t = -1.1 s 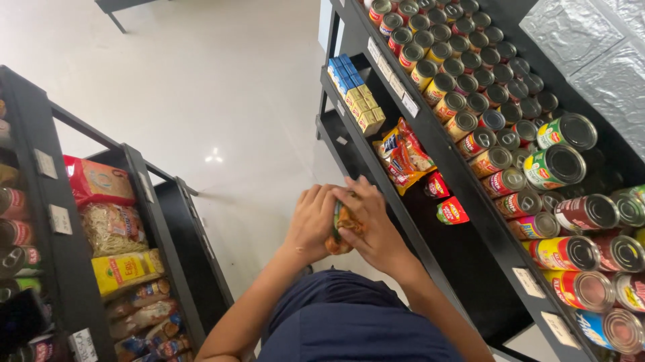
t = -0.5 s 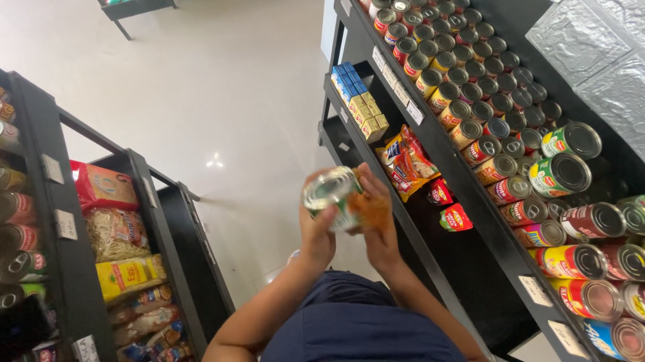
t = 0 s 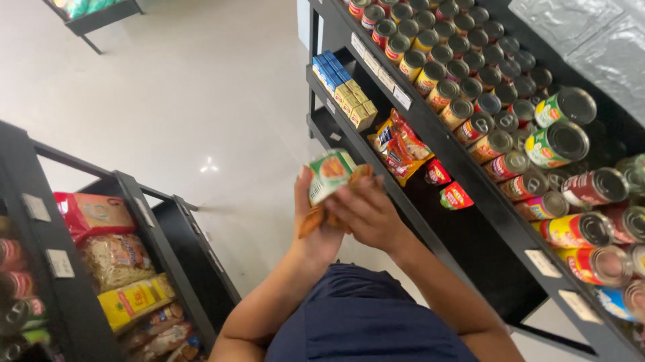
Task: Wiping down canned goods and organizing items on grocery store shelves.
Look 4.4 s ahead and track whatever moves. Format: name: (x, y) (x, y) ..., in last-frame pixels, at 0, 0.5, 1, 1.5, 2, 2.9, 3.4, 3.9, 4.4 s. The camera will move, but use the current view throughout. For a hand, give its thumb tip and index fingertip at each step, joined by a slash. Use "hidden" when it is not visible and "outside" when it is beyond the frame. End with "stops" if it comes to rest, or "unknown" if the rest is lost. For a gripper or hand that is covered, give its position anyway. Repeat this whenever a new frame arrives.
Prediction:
green-labeled can: (331, 177) (360, 182) (426, 202) (519, 170) (514, 134) (527, 115) (518, 116) (513, 121) (513, 121)
orange cleaning cloth: (329, 208) (368, 193) (430, 234) (496, 215) (508, 179) (513, 160) (491, 172) (452, 257) (405, 256)
left hand: (312, 182)/(331, 164) (358, 179)/(379, 178) (429, 230)/(435, 176) (510, 193)/(527, 143) (514, 156)/(518, 104) (510, 147)/(529, 113) (493, 160)/(517, 122) (433, 240)/(447, 228) (400, 261)/(413, 241)
right hand: (338, 210)/(328, 203) (371, 183)/(376, 161) (452, 221)/(442, 205) (496, 207)/(531, 201) (502, 174)/(546, 156) (510, 168)/(556, 146) (484, 172)/(523, 155) (454, 255)/(473, 252) (417, 258)/(417, 247)

